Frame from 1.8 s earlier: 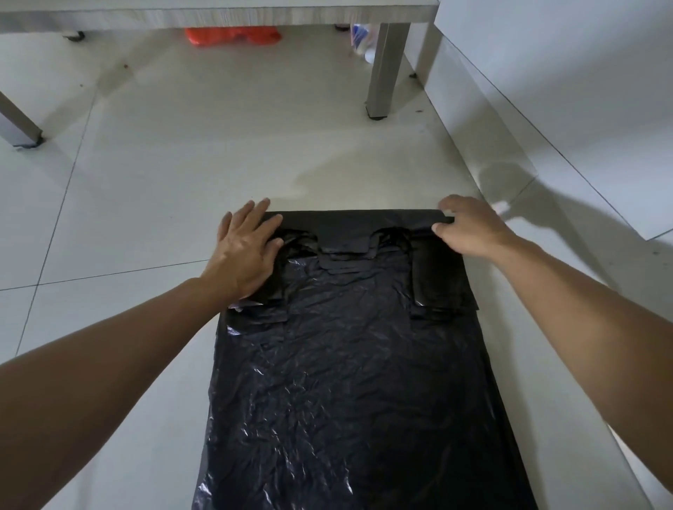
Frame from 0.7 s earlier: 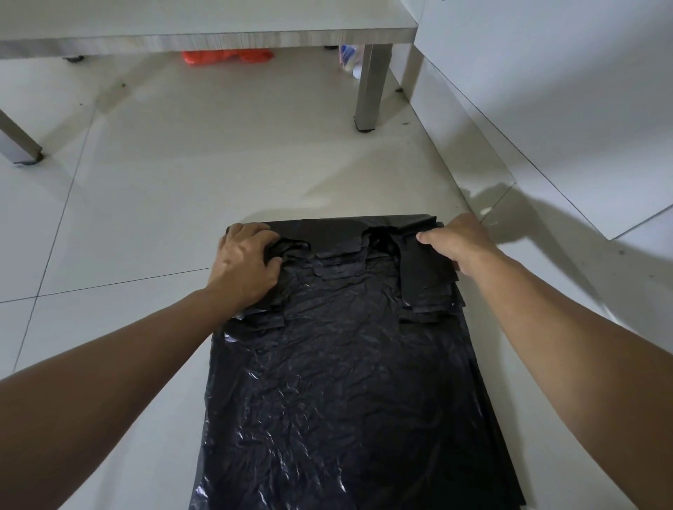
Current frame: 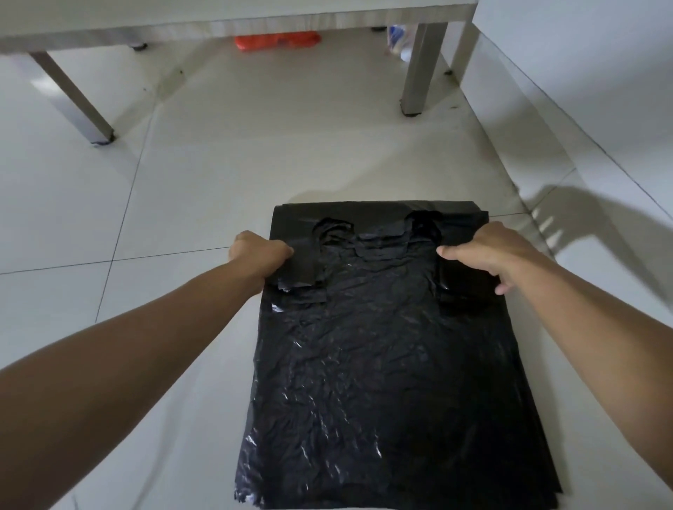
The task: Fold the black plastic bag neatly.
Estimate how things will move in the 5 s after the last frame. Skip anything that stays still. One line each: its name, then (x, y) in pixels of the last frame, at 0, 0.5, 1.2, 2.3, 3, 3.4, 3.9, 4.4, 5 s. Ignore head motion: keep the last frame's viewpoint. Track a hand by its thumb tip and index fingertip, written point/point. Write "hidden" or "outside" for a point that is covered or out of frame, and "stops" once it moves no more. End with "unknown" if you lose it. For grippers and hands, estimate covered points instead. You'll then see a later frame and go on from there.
black plastic bag: (389, 352) (388, 351) (383, 336) (386, 389) (386, 398) (386, 396) (386, 399) (381, 397) (388, 393)
left hand: (291, 249)/(272, 251) (296, 238)/(286, 208) (295, 245)/(293, 217) (261, 293)/(270, 291) (307, 357)/(310, 300) (285, 361)/(295, 309) (363, 325)/(345, 271) (317, 315)/(278, 271) (322, 330)/(281, 260)
right hand: (439, 251)/(471, 257) (469, 226)/(475, 211) (455, 240)/(461, 219) (504, 289)/(482, 283) (469, 347)/(464, 317) (477, 355)/(467, 339) (389, 311)/(401, 269) (457, 301)/(491, 264) (462, 330)/(473, 265)

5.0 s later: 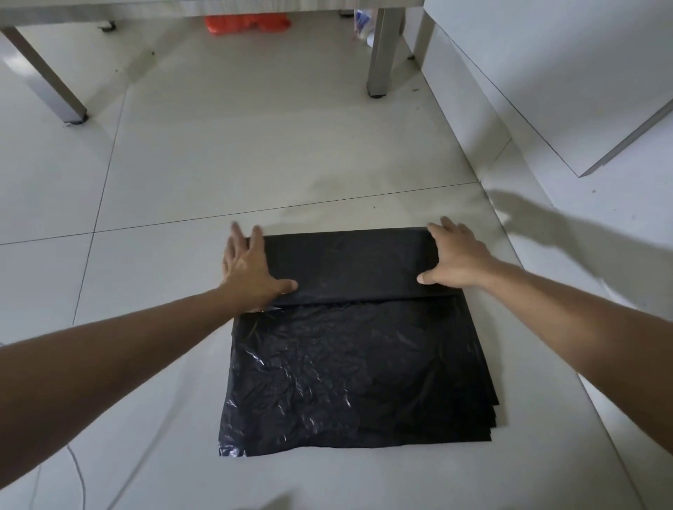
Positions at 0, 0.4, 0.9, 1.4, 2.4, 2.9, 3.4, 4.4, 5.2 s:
black plastic bag: (355, 336) (356, 338) (356, 335) (343, 301) (333, 312) (336, 308) (337, 301) (340, 299) (337, 303)
left hand: (296, 284)/(257, 224) (281, 313)/(301, 225) (272, 288)/(283, 218) (228, 284)/(250, 262) (329, 336)/(320, 262) (325, 364)/(338, 306) (340, 346)/(339, 290) (301, 353)/(295, 348) (323, 315)/(309, 266)
right hand: (419, 280)/(429, 225) (425, 290)/(416, 239) (428, 272)/(432, 242) (454, 278)/(442, 252) (337, 311)/(345, 259) (368, 302)/(346, 266) (369, 271)/(347, 247) (406, 327)/(367, 293) (344, 298)/(347, 263)

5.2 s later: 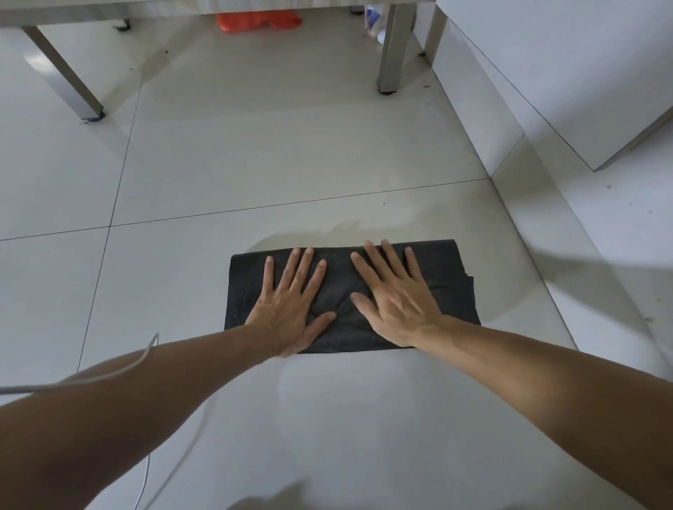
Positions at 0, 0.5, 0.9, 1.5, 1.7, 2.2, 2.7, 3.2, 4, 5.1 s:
left hand: (334, 308)/(319, 260) (307, 305)/(285, 259) (282, 295)/(238, 277) (260, 293)/(244, 279) (249, 295)/(235, 273) (240, 316)/(239, 306) (323, 284)/(298, 238) (326, 316)/(301, 262) (329, 325)/(302, 263) (283, 301)/(235, 292)
right hand: (355, 292)/(357, 258) (392, 282)/(406, 250) (436, 282)/(476, 281) (463, 281)/(463, 288) (461, 276)/(457, 284) (469, 290)/(466, 295) (404, 278)/(420, 246) (405, 294)/(416, 259) (362, 293)/(370, 255) (431, 299)/(449, 295)

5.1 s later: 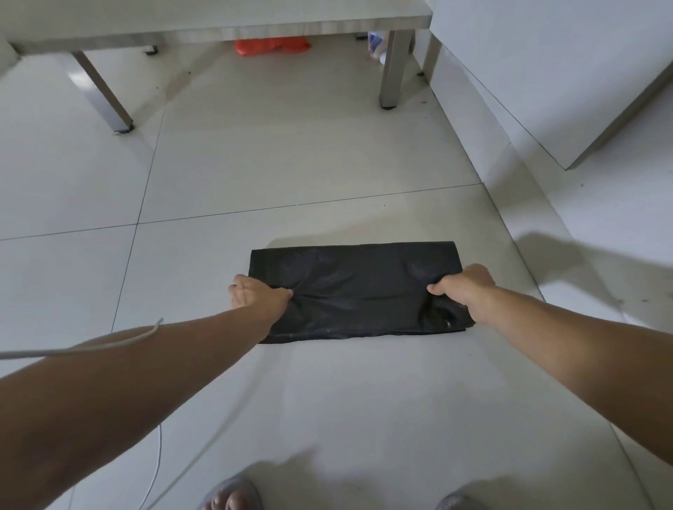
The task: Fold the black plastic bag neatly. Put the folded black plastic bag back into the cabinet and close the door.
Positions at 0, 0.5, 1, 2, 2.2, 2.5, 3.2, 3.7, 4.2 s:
black plastic bag: (357, 291) (359, 290) (360, 288) (266, 98) (210, 19) outside outside outside outside
left hand: (291, 290)/(248, 282) (282, 287)/(265, 283) (285, 281)/(275, 274) (178, 102)/(160, 110) (114, 28)/(97, 41) outside outside (64, 4)/outside outside/(95, 4)
right hand: (427, 290)/(443, 287) (429, 286)/(445, 276) (429, 286)/(435, 278) (354, 89)/(360, 85) (305, 9)/(319, 7) outside outside outside (165, 3)/outside

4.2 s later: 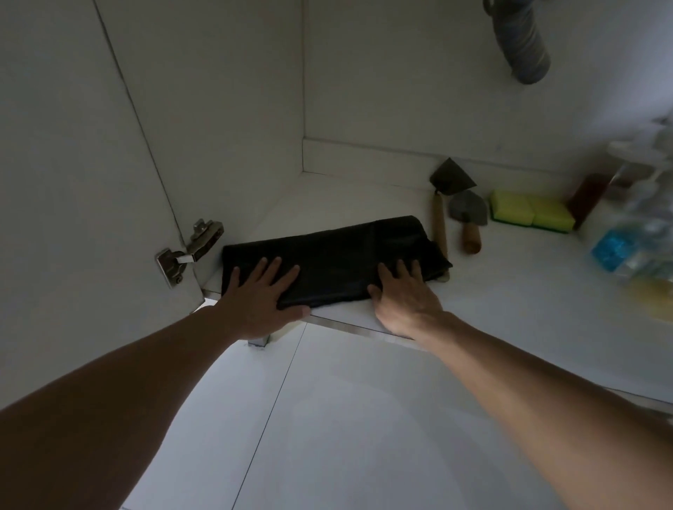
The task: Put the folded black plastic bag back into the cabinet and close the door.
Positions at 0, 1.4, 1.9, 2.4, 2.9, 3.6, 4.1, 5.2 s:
black plastic bag: (331, 263) (325, 238) (316, 218) (309, 212) (305, 211) stops
left hand: (310, 308)/(298, 265) (304, 280)/(290, 246) (292, 247)/(281, 223) (280, 237)/(276, 217) (291, 248)/(289, 227) (300, 279)/(294, 249) (322, 313)/(305, 265) unknown
right hand: (369, 284)/(381, 263) (336, 251)/(340, 243) (326, 229)/(331, 213) (316, 226)/(321, 211) (315, 229)/(324, 210) (335, 245)/(350, 229) (405, 265)/(427, 243) unknown

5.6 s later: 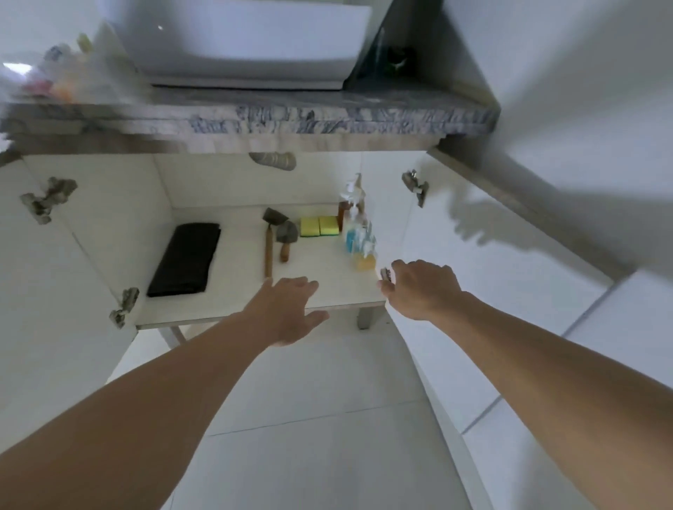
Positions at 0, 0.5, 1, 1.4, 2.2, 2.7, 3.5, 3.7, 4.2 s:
wood-grain cabinet door: (494, 268) (493, 266) (486, 272) (422, 237) (351, 189) (351, 168) (357, 141) (340, 96) (170, 13)
wood-grain cabinet door: (47, 294) (47, 294) (47, 294) (47, 294) (47, 294) (47, 294) (47, 294) (47, 294) outside
left hand: (327, 308)/(318, 280) (504, 204)/(506, 176) (539, 203)/(530, 205) (448, 211)/(446, 204) (309, 163)/(317, 178) (294, 200)/(305, 169) (267, 198)/(271, 179) (192, 191)/(196, 181) outside
right hand: (382, 276)/(398, 272) (617, 226)/(610, 220) (576, 247)/(576, 247) (492, 216)/(470, 217) (394, 188)/(391, 177) (372, 156)/(368, 168) (339, 160)/(323, 155) (281, 151)/(263, 146) outside

